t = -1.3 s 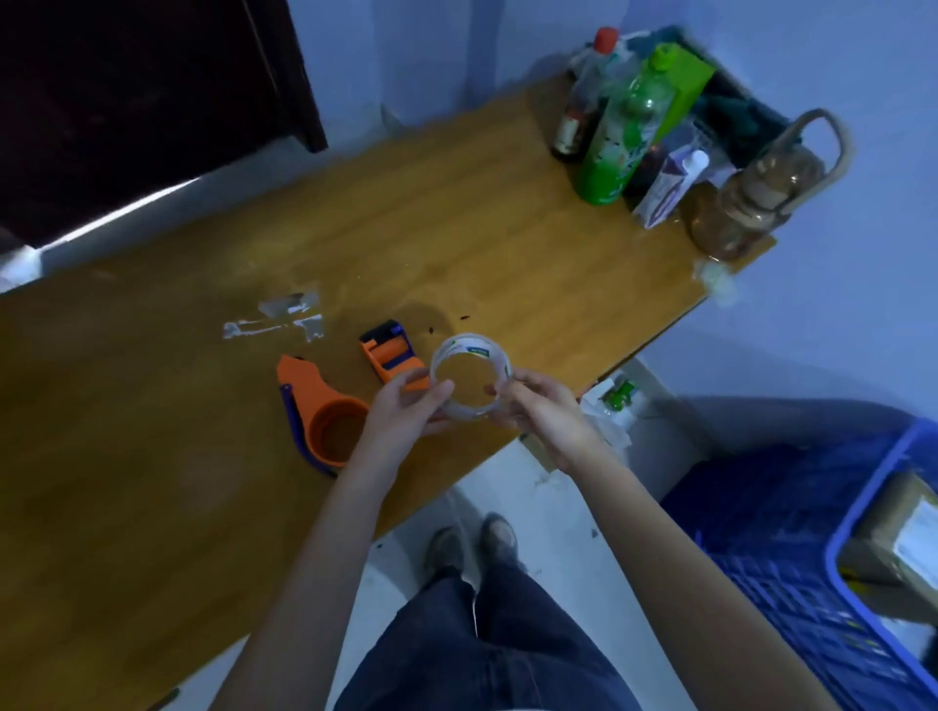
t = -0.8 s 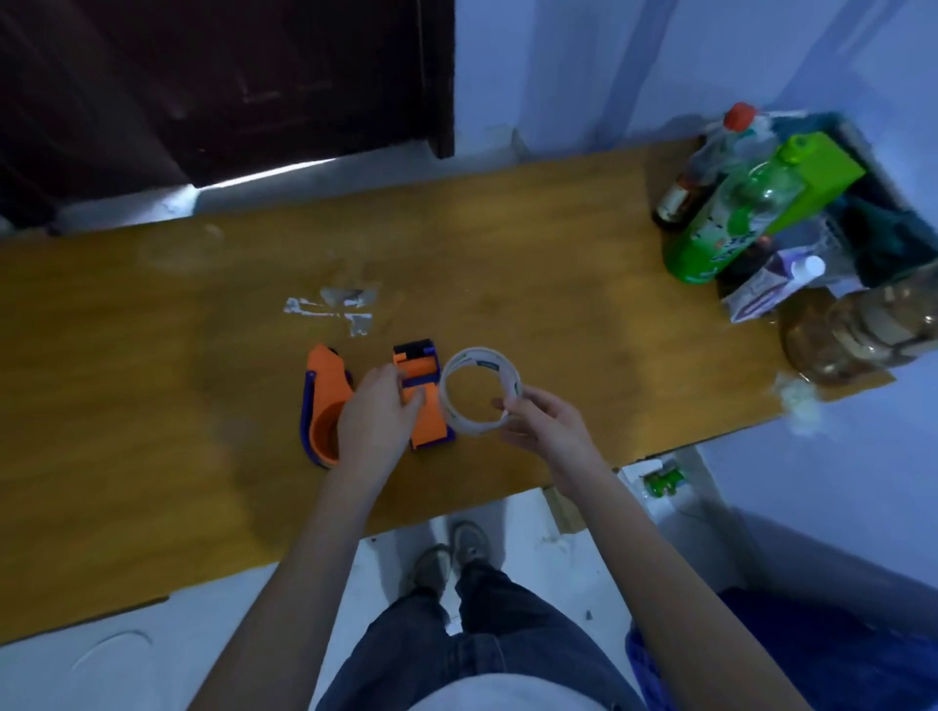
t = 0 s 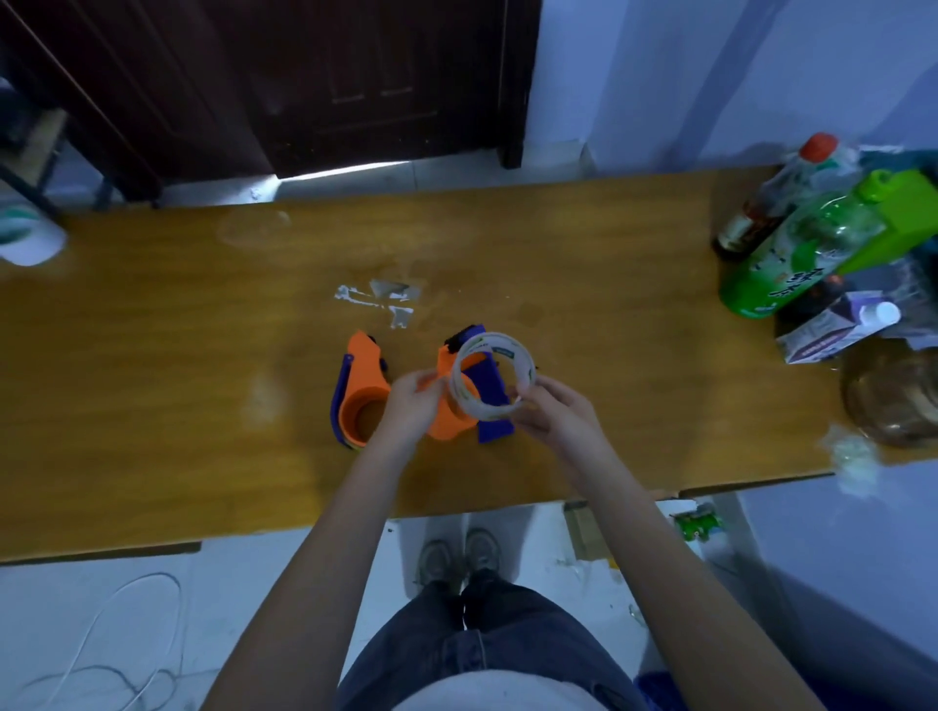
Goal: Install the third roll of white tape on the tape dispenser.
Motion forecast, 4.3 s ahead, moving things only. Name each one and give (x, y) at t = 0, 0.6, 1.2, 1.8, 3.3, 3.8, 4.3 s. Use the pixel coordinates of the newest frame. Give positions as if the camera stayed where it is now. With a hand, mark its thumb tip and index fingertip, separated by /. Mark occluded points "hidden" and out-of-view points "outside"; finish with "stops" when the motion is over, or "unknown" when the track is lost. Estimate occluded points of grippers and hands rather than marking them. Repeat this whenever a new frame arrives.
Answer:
white tape roll: (492, 375) (456, 358) (442, 375) (443, 388) (457, 395) (476, 427) (467, 435)
orange and blue tape dispenser: (469, 386) (458, 350) (452, 348) (459, 376) (452, 378) (462, 396) (451, 405)
left hand: (445, 370)/(450, 371) (412, 344)/(441, 348) (423, 351)/(430, 353) (444, 337)/(415, 318) (412, 286)/(416, 306) (408, 291)/(410, 311) (417, 276)/(417, 296)
right hand: (515, 383)/(514, 375) (482, 360)/(476, 369) (481, 342)/(497, 342) (451, 381)/(459, 387) (436, 405)/(441, 375) (457, 424)/(455, 384) (444, 431)/(436, 391)

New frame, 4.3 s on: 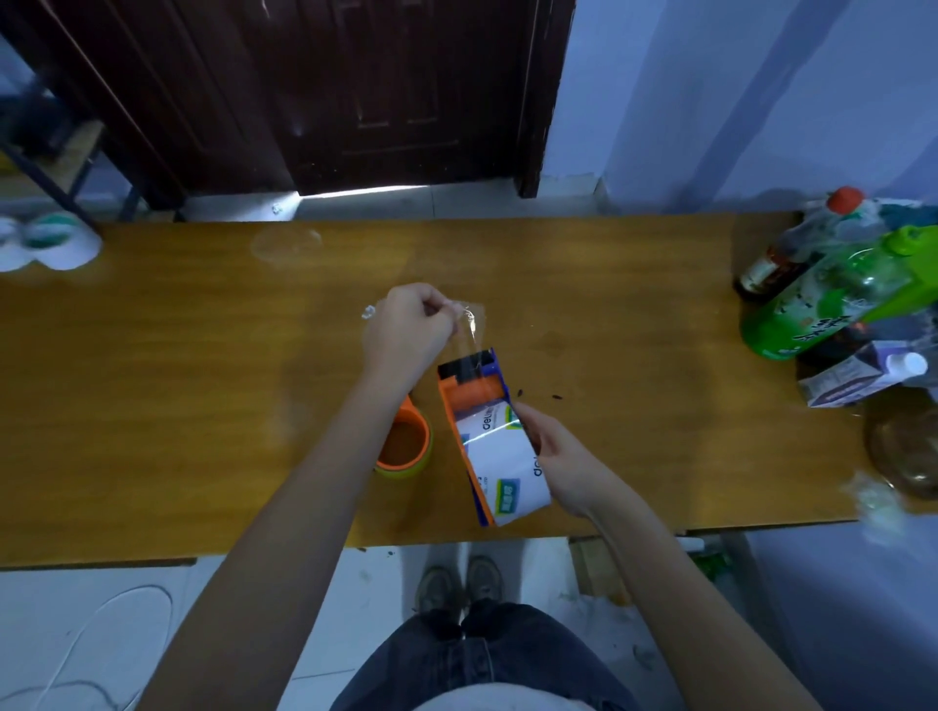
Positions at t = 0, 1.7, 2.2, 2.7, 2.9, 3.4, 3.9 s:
white tape roll: (503, 465) (507, 458) (516, 442) (524, 429) (511, 409) (488, 435) (488, 443)
orange and blue tape dispenser: (487, 432) (490, 424) (492, 411) (493, 401) (481, 382) (485, 404) (488, 410)
left hand: (460, 303)/(460, 323) (458, 323)/(458, 321) unknown
right hand: (482, 459)/(472, 417) (474, 441)/(474, 407) unknown

